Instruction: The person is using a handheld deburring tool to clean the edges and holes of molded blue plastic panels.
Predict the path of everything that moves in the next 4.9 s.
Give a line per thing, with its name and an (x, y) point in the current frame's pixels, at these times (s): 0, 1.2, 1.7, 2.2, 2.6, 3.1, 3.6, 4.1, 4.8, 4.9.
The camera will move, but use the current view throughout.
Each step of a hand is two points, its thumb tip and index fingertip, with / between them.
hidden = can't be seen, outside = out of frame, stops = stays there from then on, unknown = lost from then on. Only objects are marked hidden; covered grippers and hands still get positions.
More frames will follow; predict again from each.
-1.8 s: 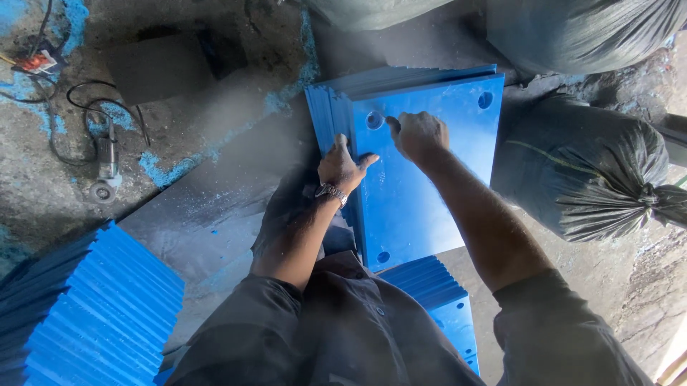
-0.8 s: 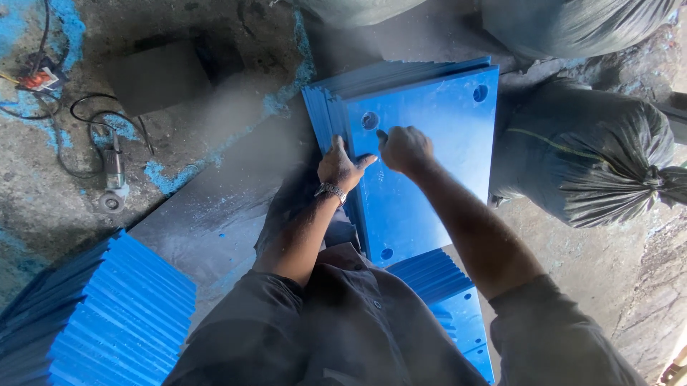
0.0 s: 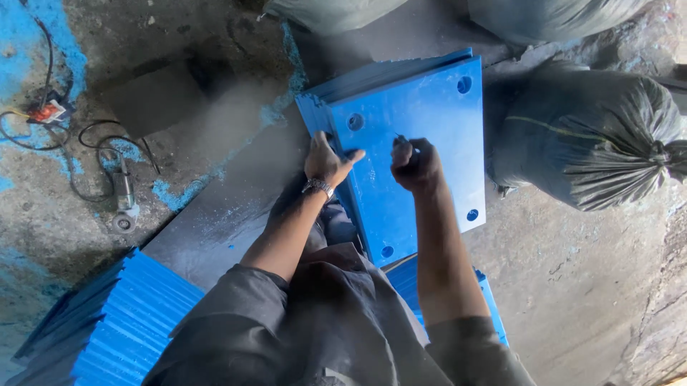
black-handled deburring tool: (403, 146) (416, 285) outside outside (403, 321) (415, 234) (414, 215) (395, 218) (434, 247) (445, 233)
blue plastic panel with four holes: (414, 163) (427, 197) (456, 332) (471, 370) (461, 365) stops
left hand: (363, 151)/(326, 135) (351, 118)/(326, 129) (433, 254)/(408, 258) (459, 320)/(452, 301) (405, 255)/(397, 249) (384, 215)/(412, 176) (381, 213)/(417, 174) (383, 211)/(417, 169) (394, 215)/(415, 174) (389, 217)/(415, 184)
right hand: (408, 140)/(405, 142) (412, 282)/(406, 286) outside outside (402, 322)/(393, 325) (413, 240)/(413, 236) (415, 223)/(419, 218) (396, 215)/(392, 232) (445, 243)/(429, 237) (451, 236)/(439, 235)

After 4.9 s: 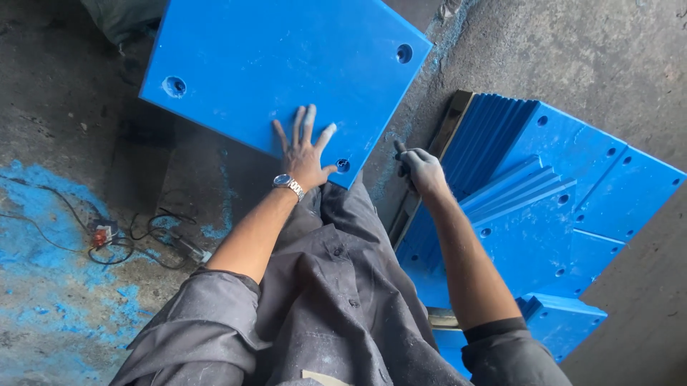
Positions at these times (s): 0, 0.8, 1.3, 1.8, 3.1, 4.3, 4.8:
black-handled deburring tool: (401, 152) (351, 168) (357, 175) (421, 116) (410, 123) (342, 65) outside
left hand: (336, 172)/(334, 126) (327, 188)/(334, 123) (314, 171)/(338, 123) (358, 175)/(343, 114) (344, 176)/(343, 110) (261, 99)/(219, 75) (261, 93)/(229, 69)
right hand: (408, 152)/(399, 157) (360, 177)/(356, 164) (362, 181)/(370, 185) (420, 121)/(424, 117) (409, 128)/(419, 130) (338, 70)/(344, 66) outside

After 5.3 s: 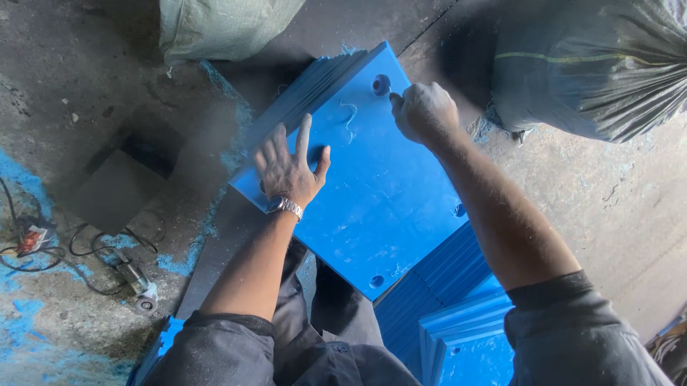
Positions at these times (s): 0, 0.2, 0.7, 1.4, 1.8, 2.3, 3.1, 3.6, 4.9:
black-handled deburring tool: (394, 99) (380, 97) (392, 79) (350, 206) (322, 231) (338, 236) (332, 215) (373, 238) (324, 185)
left hand: (327, 148)/(305, 116) (327, 146)/(305, 114) (323, 150)/(303, 116) (323, 223)/(272, 196) (335, 252)/(282, 234) (339, 258)/(281, 232) (325, 237)/(260, 215) (248, 131)/(251, 138) (333, 231)/(296, 184)
right hand: (393, 97)/(408, 112) (382, 96)/(399, 112) (398, 66)/(390, 77) (347, 215)/(351, 206) (329, 241)/(333, 229) (337, 242)/(354, 244) (339, 210)/(340, 213) (378, 244)/(373, 245) (327, 183)/(331, 170)

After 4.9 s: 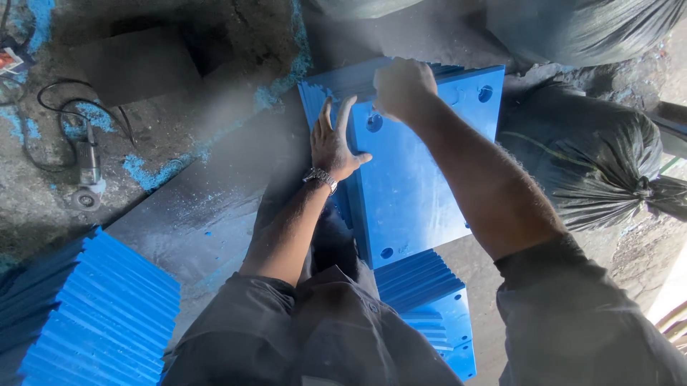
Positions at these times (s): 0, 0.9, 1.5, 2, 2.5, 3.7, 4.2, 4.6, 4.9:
black-handled deburring tool: (377, 105) (411, 228) (396, 258) (392, 307) outside (404, 221) (411, 173) (395, 198) (393, 181)
blue plastic panel with four holes: (427, 169) (440, 121) (399, 170) (478, 264) (422, 323) (463, 338) stops
left hand: (370, 157)/(351, 94) (364, 71)/(354, 54) (283, 138)/(258, 133) unknown
right hand: (381, 103)/(387, 91) (401, 216)/(405, 229) (389, 251)/(386, 256) (392, 308)/(377, 314) (372, 385)/outside (405, 218)/(404, 213) (409, 182)/(415, 180) (394, 199)/(389, 211) (393, 176)/(385, 196)

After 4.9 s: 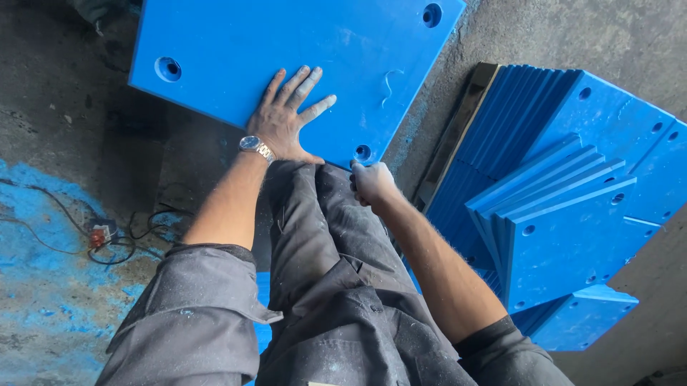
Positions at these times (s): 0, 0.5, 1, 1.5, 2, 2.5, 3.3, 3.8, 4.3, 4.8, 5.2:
black-handled deburring tool: (355, 165) (414, 116) (367, 164) (376, 152) (380, 172) (343, 172) (359, 180) (369, 150) (462, 56) outside outside
left hand: (319, 166)/(335, 98) (319, 145)/(320, 88) (338, 88)/(331, 58) (339, 86)/(333, 57) (338, 86)/(329, 58) (334, 89)/(325, 59) (331, 93)/(324, 64) (330, 93)/(322, 66) (338, 102)/(329, 75) stops
right hand: (354, 160)/(355, 184) (413, 119)/(409, 122) (368, 178)/(378, 173) (385, 169)/(386, 147) (381, 183)/(383, 162) (348, 157)/(340, 170) (368, 166)/(347, 170) (382, 146)/(368, 139) (462, 60)/(459, 63) (462, 3)/outside (454, 12)/outside

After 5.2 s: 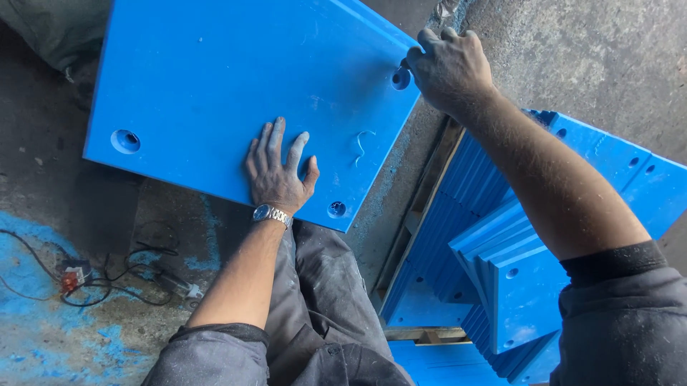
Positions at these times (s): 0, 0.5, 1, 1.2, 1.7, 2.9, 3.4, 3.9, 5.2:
black-handled deburring tool: (406, 63) (415, 89) (385, 75) (392, 72) (403, 67) (375, 16) outside outside (243, 42)
left hand: (314, 158)/(306, 134) (313, 158)/(303, 134) (311, 155)/(300, 131) (311, 156)/(300, 132) (311, 146)/(301, 122) (248, 61)/(215, 20) (255, 29)/(222, 24) (260, 27)/(223, 18) (238, 92)/(163, 43)
right hand: (422, 78)/(423, 63) (414, 91)/(428, 103) (399, 53)/(388, 70) (414, 53)/(390, 62) (399, 75)/(405, 87) (369, 19)/(375, 13) outside outside (237, 52)/(237, 34)

